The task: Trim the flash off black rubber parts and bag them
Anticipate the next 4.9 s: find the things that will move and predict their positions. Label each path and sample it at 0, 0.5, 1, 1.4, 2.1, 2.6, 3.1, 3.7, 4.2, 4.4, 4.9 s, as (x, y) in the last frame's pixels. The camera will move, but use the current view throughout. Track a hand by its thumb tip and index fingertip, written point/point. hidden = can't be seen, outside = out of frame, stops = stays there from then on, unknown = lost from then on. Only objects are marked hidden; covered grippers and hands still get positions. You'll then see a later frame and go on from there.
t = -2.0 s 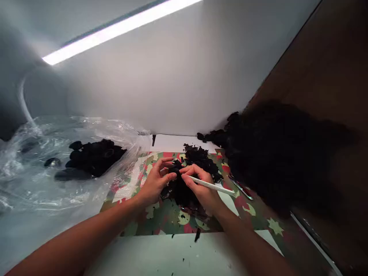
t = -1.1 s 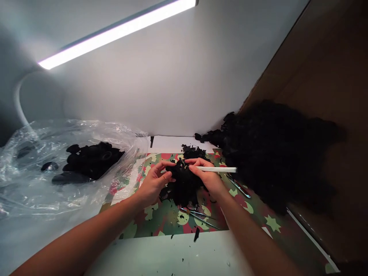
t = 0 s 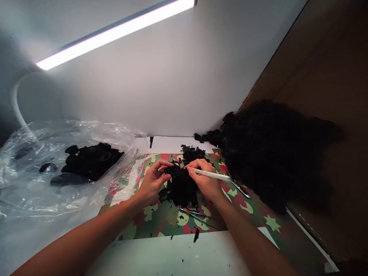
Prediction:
white-handled trimming knife: (209, 174) (188, 199) (180, 198) (205, 168) (185, 176) (202, 164) (191, 174) (188, 172) (223, 153) (202, 158) (209, 178)
small black rubber part: (172, 172) (174, 174) (175, 175) (172, 173) (177, 176) (172, 171) (171, 173) (175, 176) (175, 189) (174, 174) (172, 170)
left hand: (172, 174)/(171, 167) (174, 177)/(175, 170) (177, 180)/(172, 171) (175, 180)/(171, 169) (180, 183)/(177, 190) (174, 175)/(172, 177) (167, 165)/(164, 166) (177, 179)/(179, 175) (183, 193)/(174, 189) (176, 176)/(175, 172) (168, 168)/(169, 162)
right hand: (189, 167)/(190, 172) (180, 178)/(175, 179) (183, 176)/(180, 180) (192, 163)/(186, 171) (186, 166)/(190, 177) (192, 161)/(187, 164) (178, 177)/(175, 172) (183, 174)/(183, 180) (204, 155)/(201, 163) (193, 160)/(196, 165) (185, 167)/(184, 167)

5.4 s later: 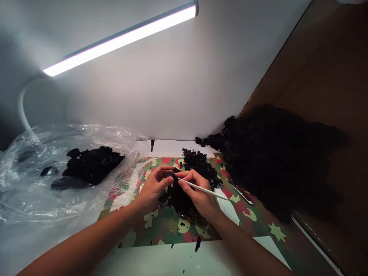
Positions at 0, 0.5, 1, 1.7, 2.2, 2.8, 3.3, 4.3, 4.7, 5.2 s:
white-handled trimming knife: (202, 189) (185, 193) (184, 192) (193, 173) (197, 181) (178, 193) (197, 173) (208, 168) (208, 169) (213, 189)
small black rubber part: (172, 177) (174, 183) (176, 183) (168, 181) (174, 182) (175, 182) (171, 180) (179, 180) stops
left hand: (175, 177)/(173, 169) (181, 189)/(179, 179) (184, 186)/(178, 181) (177, 186)/(166, 183) (179, 189)/(170, 184) (180, 187)/(175, 184) (179, 186)/(174, 176) (180, 185)/(177, 176) (178, 183)/(175, 181) (179, 188)/(176, 186)
right hand: (180, 181)/(183, 186) (179, 181)/(176, 180) (185, 186)/(185, 184) (198, 171)/(195, 171) (184, 177)/(182, 181) (183, 183)/(181, 188) (194, 170)/(193, 175) (186, 177)/(188, 183) (192, 168)/(189, 181) (186, 184)/(188, 186)

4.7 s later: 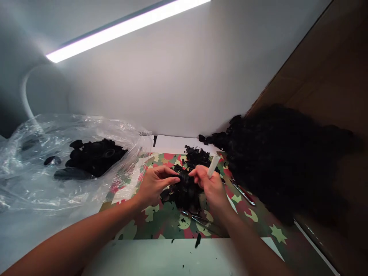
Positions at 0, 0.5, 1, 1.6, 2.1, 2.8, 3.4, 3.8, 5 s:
white-handled trimming knife: (212, 167) (218, 188) (212, 194) (211, 200) (203, 202) (208, 197) (204, 195) (214, 174) (204, 180)
small black rubber part: (182, 176) (180, 178) (179, 180) (177, 181) (180, 177) (176, 179) (179, 175) (175, 171) (182, 179)
left hand: (181, 180)/(178, 177) (182, 184)/(178, 182) (180, 182)/(177, 181) (179, 183)/(178, 183) (180, 181)/(176, 180) (179, 182)/(178, 181) (181, 181)/(176, 180) (174, 166)/(176, 165) (182, 184)/(181, 177)
right hand: (196, 166)/(191, 178) (189, 181)/(191, 183) (187, 186)/(188, 189) (186, 186)/(186, 190) (187, 178)/(182, 182) (184, 186)/(183, 189) (190, 175)/(185, 179) (199, 168)/(193, 171) (183, 181)/(184, 180)

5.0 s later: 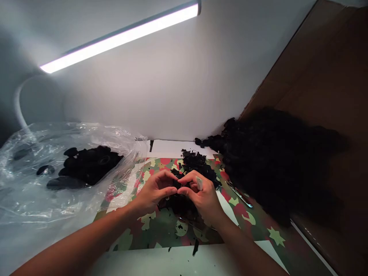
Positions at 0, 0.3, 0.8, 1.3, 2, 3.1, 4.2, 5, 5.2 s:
white-handled trimming knife: (199, 184) (200, 183) (190, 197) (192, 188) (194, 179) (199, 174) (212, 193) (218, 181) (217, 186)
left hand: (178, 189)/(176, 182) (180, 191)/(181, 179) (178, 190)/(174, 184) (180, 194)/(177, 187) (182, 193)/(178, 181) (175, 188)/(172, 186) (176, 187)/(173, 185) (180, 193)/(175, 192) (179, 191)/(174, 190)
right hand: (178, 186)/(180, 185) (181, 184)/(179, 183) (181, 186)/(176, 186) (195, 172)/(195, 176) (180, 183)/(177, 185) (181, 183)/(187, 193) (183, 188)/(185, 192) (193, 170)/(197, 178) (188, 177)/(189, 183)

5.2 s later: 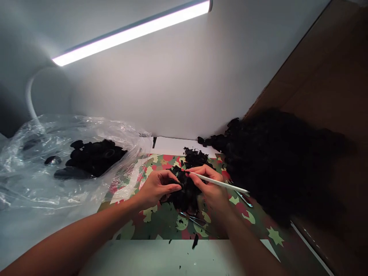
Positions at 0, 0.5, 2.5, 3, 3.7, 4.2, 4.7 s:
white-handled trimming knife: (219, 182) (207, 197) (207, 178) (241, 161) (183, 189) (191, 180) (203, 165)
pile of black rubber trimmings: (189, 182) (189, 182) (189, 182) (189, 182) (184, 177) (190, 173) (201, 162)
right hand: (190, 173)/(191, 179) (182, 187)/(180, 190) (202, 158)/(200, 167) (243, 151)/(247, 146) (183, 177)/(178, 172) (189, 183)/(195, 156) (198, 159)/(199, 153)

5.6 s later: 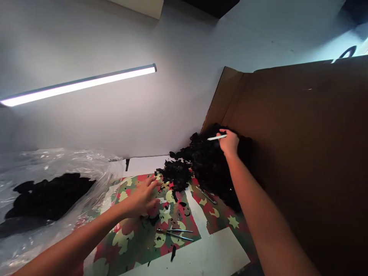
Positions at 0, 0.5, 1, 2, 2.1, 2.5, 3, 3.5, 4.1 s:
white-handled trimming knife: (217, 137) (224, 96) (173, 163) (169, 209) (179, 193) (179, 195) (174, 199) (180, 183) (182, 200)
bunch of untrimmed black rubber parts: (221, 136) (219, 108) (144, 174) (137, 194) (139, 194) (141, 192) (142, 191) (145, 195) (141, 185)
left hand: (157, 198)/(163, 186) (185, 178)/(180, 167) (136, 163)/(146, 169) (147, 193)/(143, 204) (148, 193)/(143, 203) (151, 191)/(143, 199) (152, 194)/(144, 201) (147, 192)/(146, 197) (146, 189)/(145, 179)
right hand: (218, 132)/(218, 131) (220, 86)/(221, 85) (155, 158)/(153, 154) (155, 192)/(150, 188) (167, 178)/(158, 176) (159, 188)/(161, 193) (155, 193)/(159, 199) (168, 180)/(170, 186) (160, 192)/(160, 199)

